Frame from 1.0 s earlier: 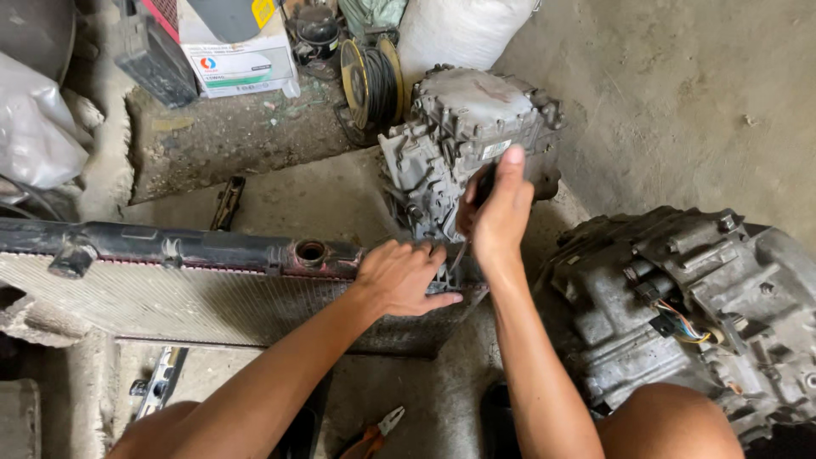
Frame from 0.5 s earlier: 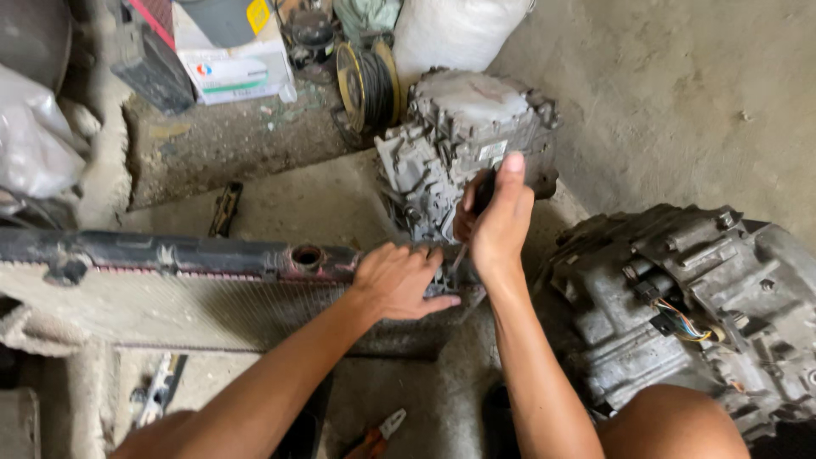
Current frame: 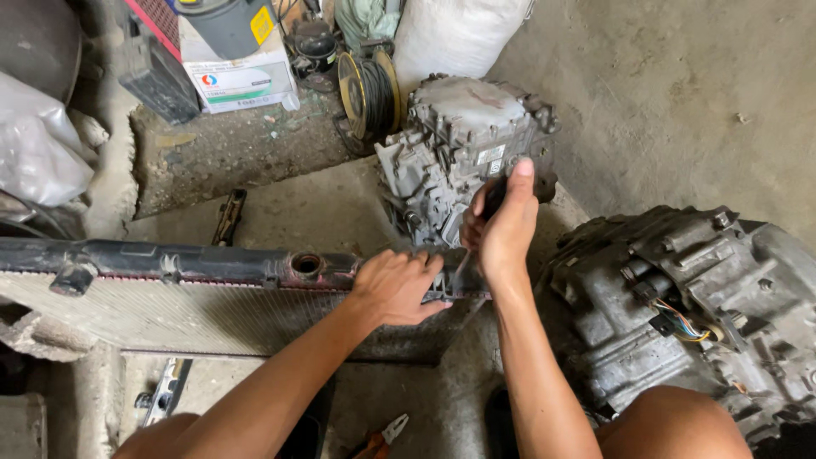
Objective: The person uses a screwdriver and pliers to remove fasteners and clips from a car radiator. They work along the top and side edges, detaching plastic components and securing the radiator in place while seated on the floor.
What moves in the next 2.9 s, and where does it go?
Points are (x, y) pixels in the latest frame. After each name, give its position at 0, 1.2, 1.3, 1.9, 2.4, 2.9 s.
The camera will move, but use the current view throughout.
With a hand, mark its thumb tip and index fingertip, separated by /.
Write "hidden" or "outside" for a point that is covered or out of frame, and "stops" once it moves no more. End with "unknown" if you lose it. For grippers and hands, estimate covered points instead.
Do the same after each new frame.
black-handled screwdriver: (483, 224) (513, 263) (513, 267) (508, 257) (527, 259) (531, 265)
left hand: (444, 307)/(430, 256) (450, 305)/(435, 249) (453, 298)/(433, 250) (460, 278)/(433, 267) (457, 270)/(432, 267) (479, 288)/(453, 261)
right hand: (535, 165)/(485, 213) (575, 239)/(516, 260) (575, 249)/(514, 264) (563, 233)/(510, 255) (592, 229)/(539, 253) (590, 235)/(539, 258)

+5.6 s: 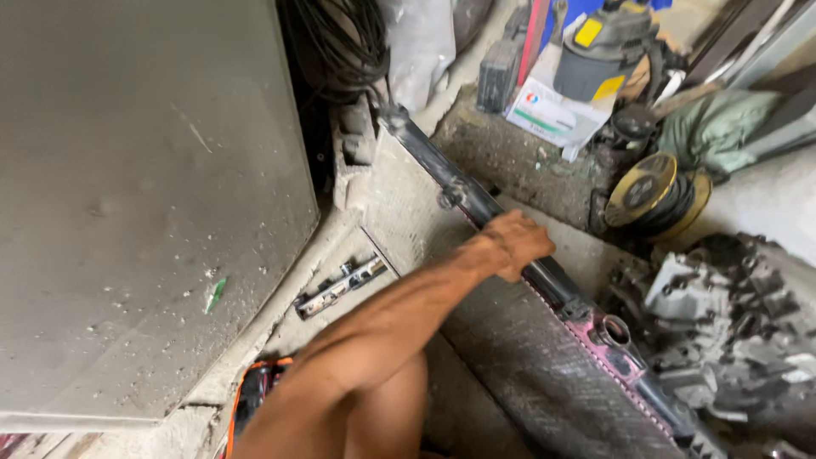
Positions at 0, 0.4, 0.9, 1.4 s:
car radiator with black plastic top tank: (491, 293) (470, 311) (442, 301) (443, 287)
black-handled screwdriver: (780, 451) (741, 458) (699, 458) outside
left hand: (522, 268)/(545, 256) (459, 272)/(492, 256) (421, 272)/(456, 256) (424, 272)/(454, 254)
right hand: (719, 422)/(733, 425) (685, 441)/(695, 433) (652, 453)/(666, 449) outside/(627, 449)

